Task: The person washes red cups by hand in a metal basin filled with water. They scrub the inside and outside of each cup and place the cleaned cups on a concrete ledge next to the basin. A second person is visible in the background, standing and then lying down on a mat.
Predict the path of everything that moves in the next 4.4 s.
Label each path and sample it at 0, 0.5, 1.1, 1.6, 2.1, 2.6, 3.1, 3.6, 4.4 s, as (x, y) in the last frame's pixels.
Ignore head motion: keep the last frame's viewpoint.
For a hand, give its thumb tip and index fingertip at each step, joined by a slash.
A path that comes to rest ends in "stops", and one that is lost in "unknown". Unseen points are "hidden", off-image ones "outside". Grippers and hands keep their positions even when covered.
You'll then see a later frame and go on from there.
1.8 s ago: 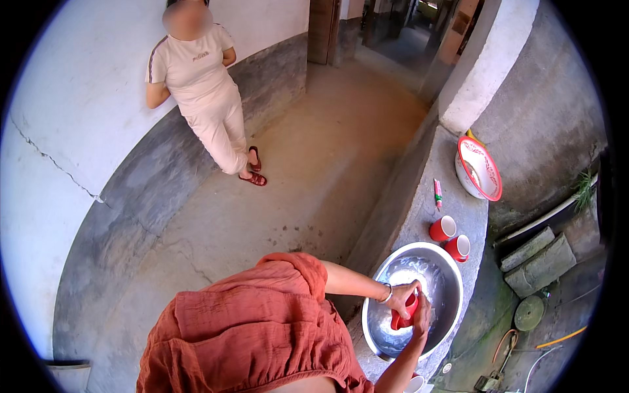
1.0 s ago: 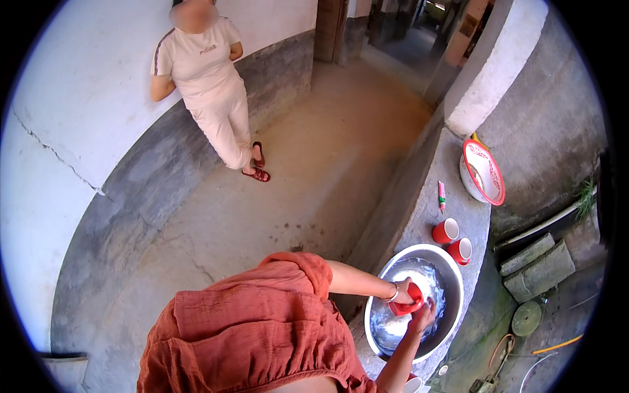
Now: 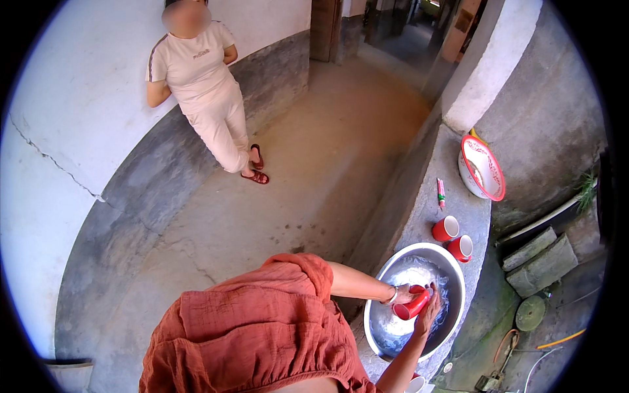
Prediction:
red cup with white interior: (412, 304) (411, 291) (419, 308) (411, 295) (410, 311) (417, 314) (409, 308) (397, 306) (405, 298)
left hand: (425, 299)/(420, 296) (422, 289)/(411, 279) (421, 290)/(424, 296) (412, 299)/(411, 290) (406, 313)/(412, 308) (408, 317)/(415, 311) (411, 308)/(409, 303) (400, 303)/(406, 304) (404, 302)/(406, 299)
right hand: (436, 293)/(434, 284) (428, 289)/(430, 278) (441, 303)/(429, 300) (428, 299)/(430, 294) (439, 290)/(431, 285) (443, 302)/(425, 299) (432, 295)/(421, 298) (415, 292)/(419, 285) (435, 295)/(433, 290)

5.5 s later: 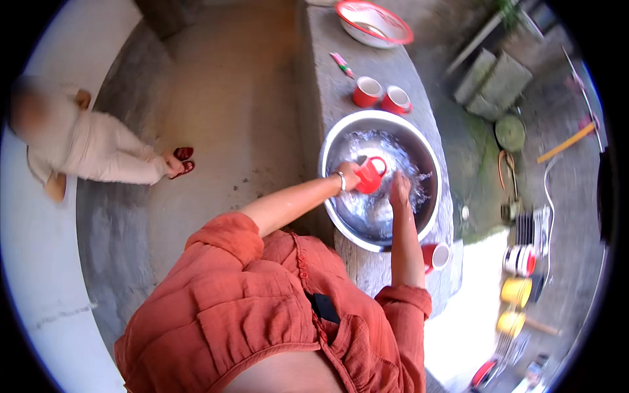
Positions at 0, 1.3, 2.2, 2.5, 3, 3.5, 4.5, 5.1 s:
red cup with white interior: (369, 177) (360, 176) (376, 175) (363, 188) (371, 190) (369, 179) (379, 166) (365, 170)
left hand: (358, 180)/(362, 176) (352, 182)/(356, 174) (372, 181)/(376, 174) (366, 190)/(368, 176) (387, 181)/(371, 173) (379, 153)/(372, 170) (383, 150)/(378, 152) (370, 150)/(362, 160)
right hand: (396, 171)/(392, 174) (380, 169)/(378, 164) (395, 178)/(387, 182) (391, 165)/(391, 163) (387, 177)/(376, 178) (370, 179)/(372, 172) (384, 165)/(380, 156) (380, 168)/(377, 163)

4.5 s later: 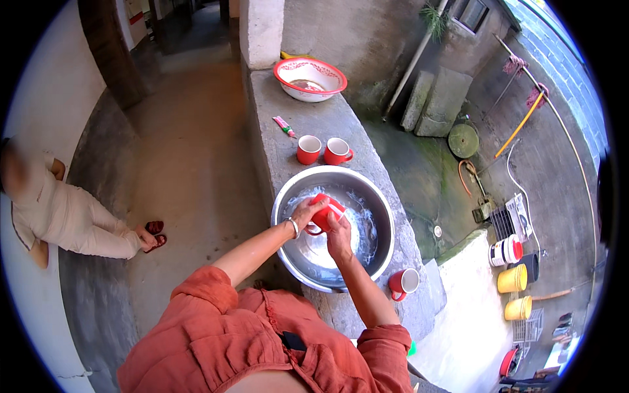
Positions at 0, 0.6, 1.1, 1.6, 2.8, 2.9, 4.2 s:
red cup with white interior: (327, 214) (319, 220) (325, 214) (313, 216) (332, 217) (346, 207) (368, 167)
left hand: (326, 199)/(325, 202) (318, 201)/(315, 212) (319, 192)/(326, 198) (313, 196)/(309, 199) (326, 202)/(331, 203) (328, 214)/(325, 206) (304, 255)/(318, 217)
right hand: (330, 213)/(326, 205) (331, 216)/(328, 211) (347, 206)/(329, 206) (341, 240)/(344, 238) (346, 216)/(340, 217) (355, 207)/(350, 209) (389, 177)/(389, 177)

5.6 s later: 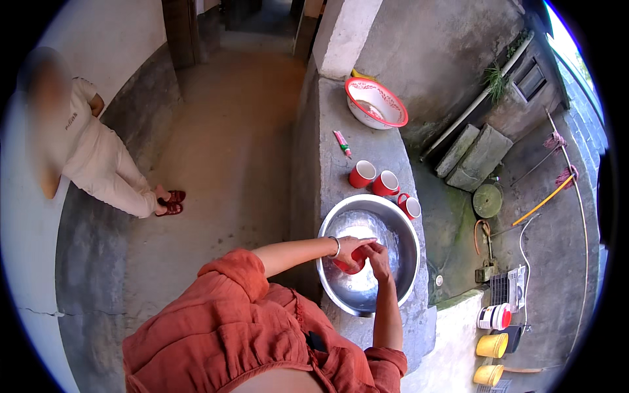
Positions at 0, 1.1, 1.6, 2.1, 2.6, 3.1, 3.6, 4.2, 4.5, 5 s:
red cup with white interior: (351, 259) (360, 245) (361, 250) (364, 246) (355, 253) (359, 245) (359, 247) (369, 258) (383, 262) (364, 249)
left hand: (358, 268)/(373, 241) (353, 241)/(356, 236) (350, 252)/(356, 245) (354, 241)/(359, 242) (344, 247)/(350, 246) (346, 245)/(347, 235) (346, 251)/(348, 242) (360, 254)/(361, 251) (367, 258)/(371, 255) (356, 248)/(353, 244)
right hand: (364, 246)/(361, 243) (375, 251)/(377, 248) (363, 245)/(360, 243) (374, 240)/(371, 241) (356, 241)/(358, 231) (378, 241)/(379, 239) (364, 230)/(361, 224) (368, 236)/(366, 230) (383, 245)/(372, 241) (381, 255)/(389, 252)

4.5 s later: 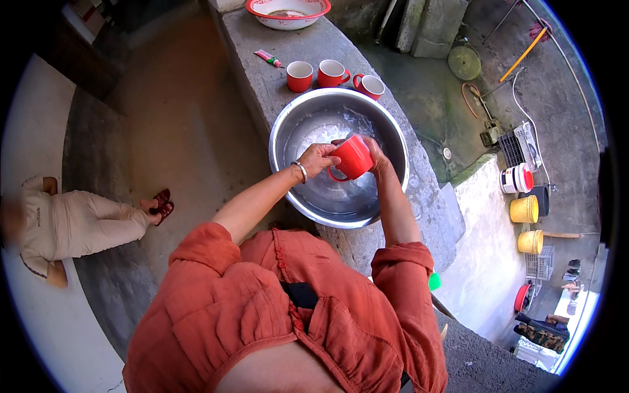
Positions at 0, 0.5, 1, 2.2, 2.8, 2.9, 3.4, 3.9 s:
red cup with white interior: (352, 158) (333, 153) (332, 162) (333, 147) (330, 142) (329, 140) (324, 148) (327, 155)
left hand: (340, 161)/(344, 155) (328, 154)/(324, 152) (334, 147)/(322, 135) (328, 127)/(330, 134) (333, 130)/(328, 128) (334, 127)/(327, 130) (329, 130)/(314, 138) (326, 125)/(328, 144)
right hand: (353, 139)/(339, 140) (362, 149)/(370, 143) (332, 148)/(332, 148) (325, 161)/(326, 154) (347, 125)/(333, 131) (345, 133)/(333, 134) (324, 154)/(317, 148) (345, 140)/(337, 146)

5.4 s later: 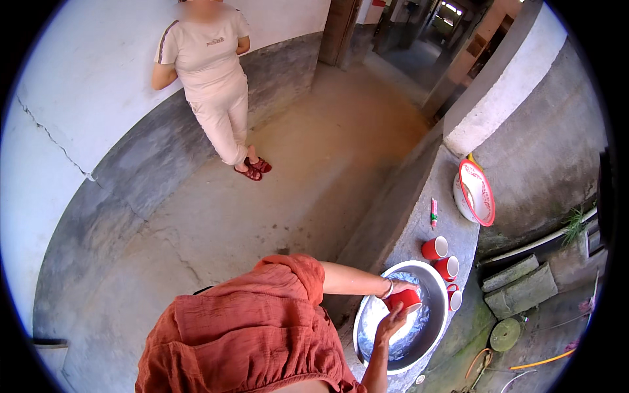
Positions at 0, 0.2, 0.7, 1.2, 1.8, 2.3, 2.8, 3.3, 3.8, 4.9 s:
red cup with white interior: (402, 302) (411, 303) (401, 306) (389, 304) (403, 310) (402, 304) (408, 306) (398, 307) (390, 309) (394, 306)
left hand: (419, 286)/(414, 299) (421, 301)/(417, 293) (416, 295)/(410, 301) (406, 294)/(397, 284) (422, 299)/(415, 298) (414, 302)/(408, 293) (422, 297)/(412, 301) (414, 304)/(403, 296) (408, 300)/(395, 298) (409, 297)/(399, 299)
right hand: (401, 302)/(403, 299) (432, 308)/(419, 303) (401, 312)/(402, 303) (403, 313)/(394, 312) (425, 314)/(410, 305) (392, 308)/(398, 301) (412, 308)/(412, 302) (392, 315)/(401, 307) (411, 315)/(400, 308) (381, 317)/(391, 304)

